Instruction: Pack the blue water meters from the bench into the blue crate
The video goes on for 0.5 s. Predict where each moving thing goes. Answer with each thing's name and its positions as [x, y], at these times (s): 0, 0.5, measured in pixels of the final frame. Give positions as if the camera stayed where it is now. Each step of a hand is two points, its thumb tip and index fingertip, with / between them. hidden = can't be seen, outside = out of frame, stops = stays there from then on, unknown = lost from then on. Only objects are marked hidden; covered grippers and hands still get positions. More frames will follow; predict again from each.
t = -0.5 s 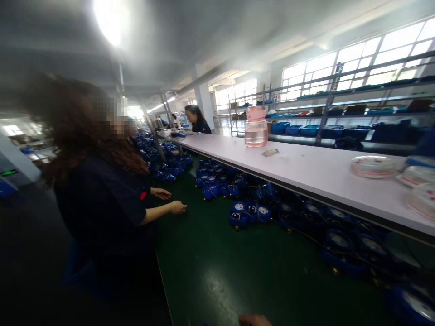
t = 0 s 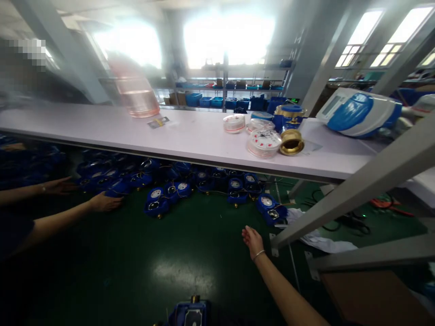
left hand: [110, 190]/[129, 194] [138, 236]/[133, 230]
right hand: [245, 227]/[246, 229] [270, 206]/[264, 209]

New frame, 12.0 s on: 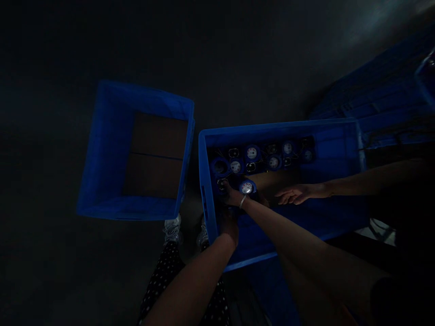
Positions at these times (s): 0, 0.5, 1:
left hand: [231, 229]/[233, 213] [233, 241]/[237, 221] [231, 217]/[231, 210]

